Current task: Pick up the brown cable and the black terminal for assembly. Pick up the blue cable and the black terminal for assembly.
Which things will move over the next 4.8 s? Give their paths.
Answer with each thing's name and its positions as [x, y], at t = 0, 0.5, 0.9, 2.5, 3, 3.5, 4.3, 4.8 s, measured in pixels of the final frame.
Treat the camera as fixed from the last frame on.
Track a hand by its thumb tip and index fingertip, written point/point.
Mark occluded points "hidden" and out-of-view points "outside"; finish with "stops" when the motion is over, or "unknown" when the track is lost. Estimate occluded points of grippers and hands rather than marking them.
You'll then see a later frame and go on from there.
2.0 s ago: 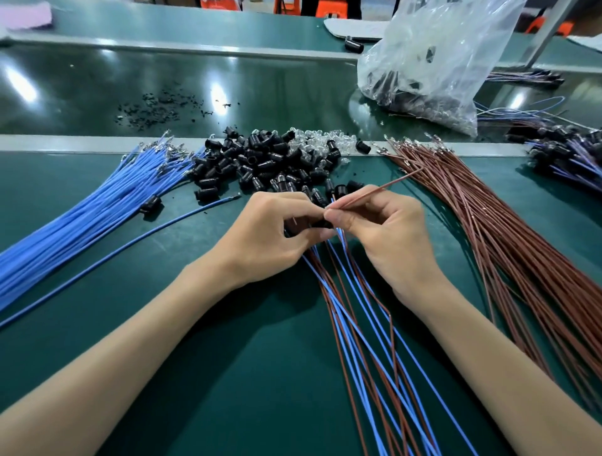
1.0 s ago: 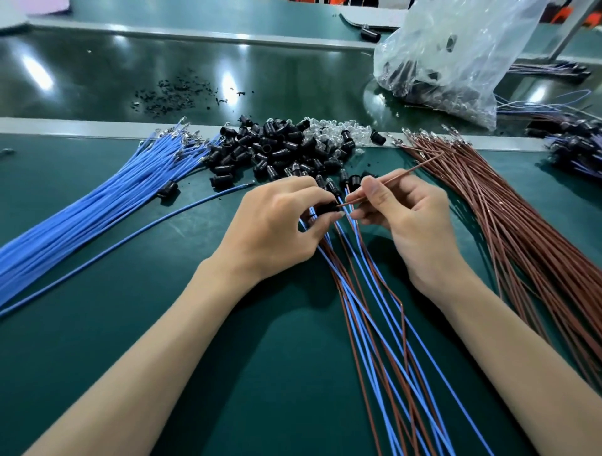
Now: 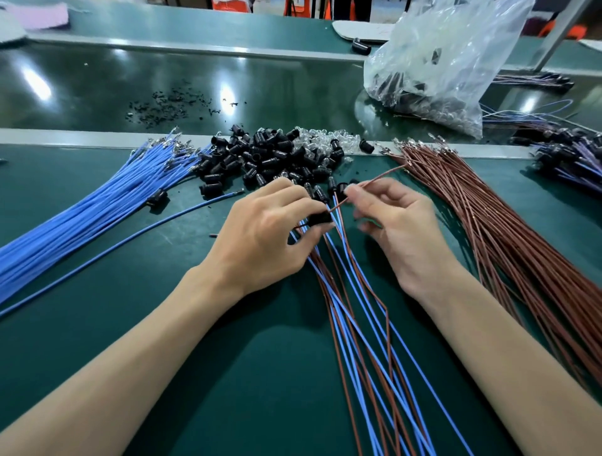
brown cable: [339, 204] [310, 215] [279, 229] [249, 245] [248, 248] [242, 242] [234, 238] [228, 238]
blue cable: [120, 244] [120, 244] [120, 244] [265, 192] [350, 202] [357, 207] [380, 226] [393, 201]
black terminal: [319, 218] [317, 216] [317, 219] [293, 221] [287, 232] [277, 222] [279, 219] [277, 213]
left hand: [328, 218]/[321, 209] [327, 215]/[319, 207] [328, 217]/[317, 211] [305, 214]/[291, 215] [296, 226]/[286, 223] [294, 223]/[292, 215] [296, 220]/[288, 213] [294, 218]/[288, 210]
right hand: [344, 191]/[351, 197] [353, 179]/[345, 190] [342, 191]/[344, 204] [360, 201]/[345, 196] [244, 191]/[252, 196] [272, 196]/[272, 198] [309, 205]/[301, 198] [330, 172]/[325, 174]

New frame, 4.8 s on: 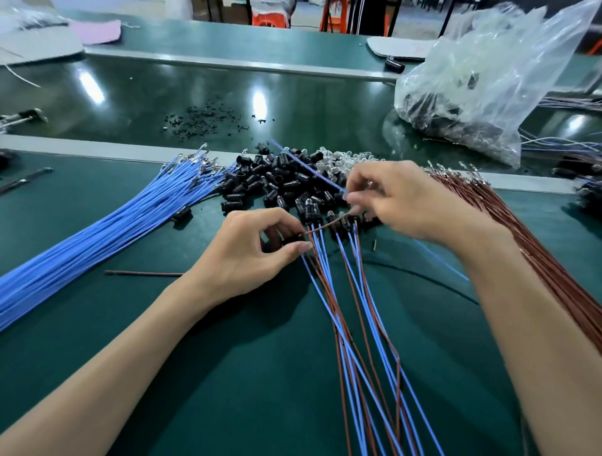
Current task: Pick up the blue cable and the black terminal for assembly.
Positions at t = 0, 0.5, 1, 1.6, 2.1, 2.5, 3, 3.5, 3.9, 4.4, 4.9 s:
brown cable: [243, 261] [243, 257] [246, 259] [245, 260] [248, 243] [248, 241] [249, 245] [247, 246] stops
blue cable: [414, 240] [458, 220] [451, 221] [453, 223] [448, 225] [448, 221] [450, 220] [447, 223] [445, 225] [444, 257] [446, 271]
black terminal: [293, 239] [289, 230] [290, 235] [290, 235] [286, 229] stops
left hand: [310, 245]/[304, 238] [300, 233]/[299, 229] [303, 238]/[301, 235] [303, 239]/[302, 229] [295, 230]/[297, 220] [294, 239]/[302, 218] [299, 232]/[295, 218] [296, 232]/[295, 221] [295, 231]/[294, 220] [295, 231]/[293, 221] [298, 234]/[294, 225]
right hand: [350, 199]/[345, 202] [370, 205]/[374, 207] [362, 219]/[362, 217] [363, 219]/[360, 218] [352, 217]/[349, 217] [355, 210]/[355, 212] [361, 211]/[361, 210] [358, 213]/[356, 214] [356, 210]/[358, 214] [322, 222]/[322, 223] [310, 227]/[310, 228]

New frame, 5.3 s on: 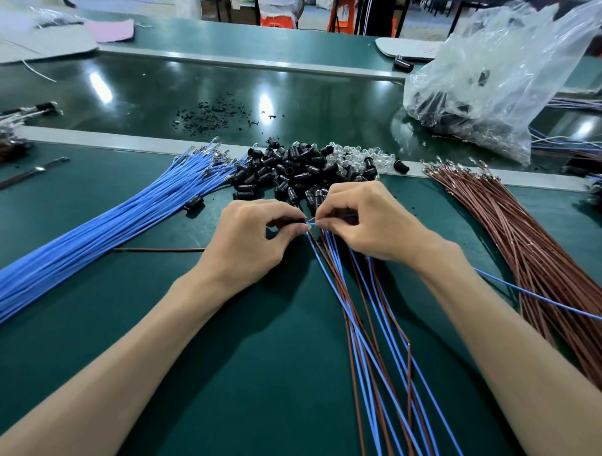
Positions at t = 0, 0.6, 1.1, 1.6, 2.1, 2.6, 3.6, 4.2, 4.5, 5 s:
brown cable: [254, 241] [255, 242] [265, 246] [274, 251] [271, 254] [278, 251] [272, 270] [265, 255] [264, 255] [276, 246]
blue cable: [456, 260] [451, 260] [470, 282] [468, 283] [466, 284] [470, 286] [465, 284] [459, 281] [458, 282] [467, 283]
black terminal: [294, 222] [293, 225] [306, 235] [317, 242] [314, 249] [320, 241] [315, 253] [311, 239] [310, 238] [317, 232]
left hand: [306, 223]/[304, 217] [307, 228]/[306, 220] [315, 252]/[303, 224] [306, 241]/[307, 241] [305, 244]/[310, 244] [309, 238]/[317, 239] [300, 247]/[297, 252] [297, 232]/[295, 245] [298, 232]/[298, 244] [305, 217]/[305, 227]
right hand: [316, 221]/[316, 224] [313, 222]/[311, 225] [315, 240]/[310, 223] [322, 240]/[318, 234] [318, 245]/[313, 242] [325, 234]/[320, 234] [319, 246]/[320, 246] [319, 238]/[320, 240] [317, 240]/[320, 238] [327, 232]/[326, 226]

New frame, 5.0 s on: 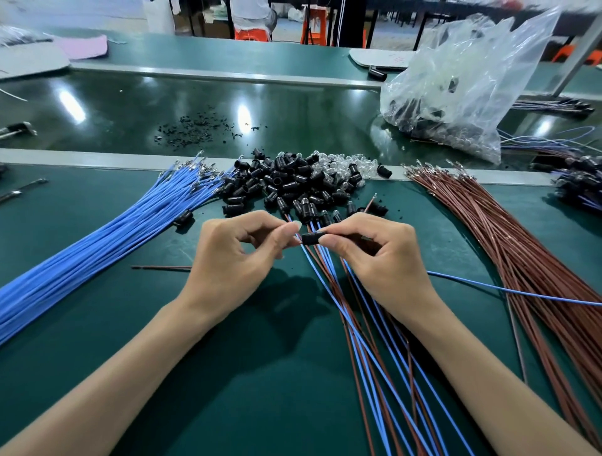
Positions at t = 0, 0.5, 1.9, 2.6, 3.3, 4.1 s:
blue cable: [456, 278] [454, 285] [458, 287] [458, 290] stops
black terminal: [310, 239] [302, 241] [305, 249] [305, 253] [305, 252] [308, 245]
left hand: [299, 225]/[299, 235] [304, 251]/[309, 228] [313, 256]/[312, 245] [307, 261]/[310, 249] [308, 262]/[304, 246] [310, 254]/[298, 226]
right hand: [320, 239]/[319, 233] [332, 243]/[310, 228] [334, 247]/[331, 240] [333, 251]/[327, 246] [334, 251]/[326, 247] [325, 247]/[322, 236]

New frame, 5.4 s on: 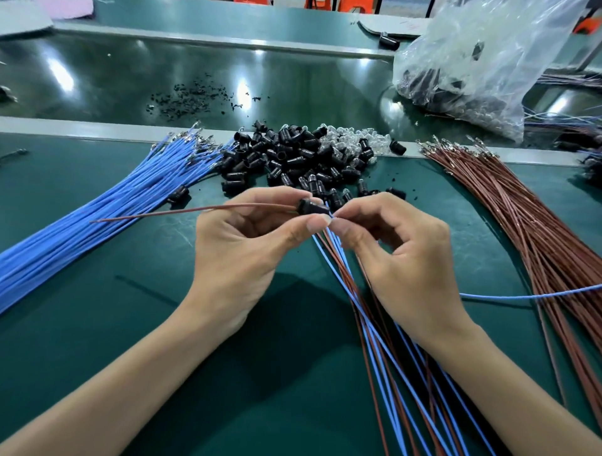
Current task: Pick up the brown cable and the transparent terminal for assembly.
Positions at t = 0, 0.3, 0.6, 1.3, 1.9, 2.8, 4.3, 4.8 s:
left hand: [325, 224]/[310, 201] [319, 215]/[314, 194] [325, 218]/[323, 216] [322, 219]/[315, 208] [318, 214]/[308, 207] [319, 217]/[312, 212] [315, 211]/[317, 202] [314, 216]/[317, 205]
right hand: [330, 220]/[331, 217] [336, 218]/[330, 220] [342, 212]/[348, 212] [338, 217]/[334, 221] [334, 217]/[334, 224] [333, 216]/[336, 221] [356, 208]/[353, 217] [346, 212]/[347, 219]

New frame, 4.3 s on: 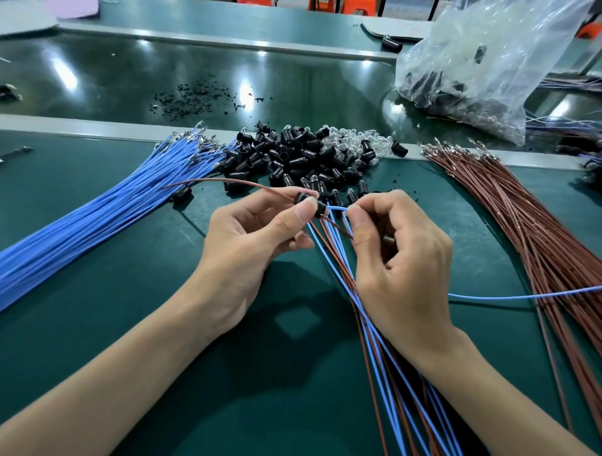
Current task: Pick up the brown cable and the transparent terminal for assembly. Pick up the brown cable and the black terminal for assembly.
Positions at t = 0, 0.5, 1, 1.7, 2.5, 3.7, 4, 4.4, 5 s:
brown cable: [282, 194] [282, 197] [283, 193] [284, 192] [282, 196] [342, 229] [334, 232] [332, 244] [328, 243]
blue cable: [466, 297] [464, 297] [462, 296] [454, 298] [464, 296] [532, 277] [529, 272] [513, 268] [482, 258]
black terminal: [310, 204] [310, 206] [309, 206] [309, 206] [306, 204] hidden hidden [214, 215] [214, 215]
black terminal: [236, 187] [236, 187] [236, 187] [236, 187] [236, 187] [236, 182] [278, 170] [316, 220] [320, 232]
left hand: [317, 210]/[319, 202] [316, 215]/[319, 204] [315, 218]/[320, 227] [323, 219]/[325, 216] [316, 209]/[319, 207] [243, 188]/[240, 177] [279, 175]/[285, 162] [328, 228]/[326, 207] [334, 243]/[331, 219]
right hand: [358, 208]/[354, 218] [348, 212]/[348, 219] [339, 215]/[342, 224] [340, 218]/[340, 227] [331, 223]/[331, 222] [382, 234]/[383, 236] [365, 239]/[366, 239] [356, 232]/[356, 233] [344, 238]/[348, 258]

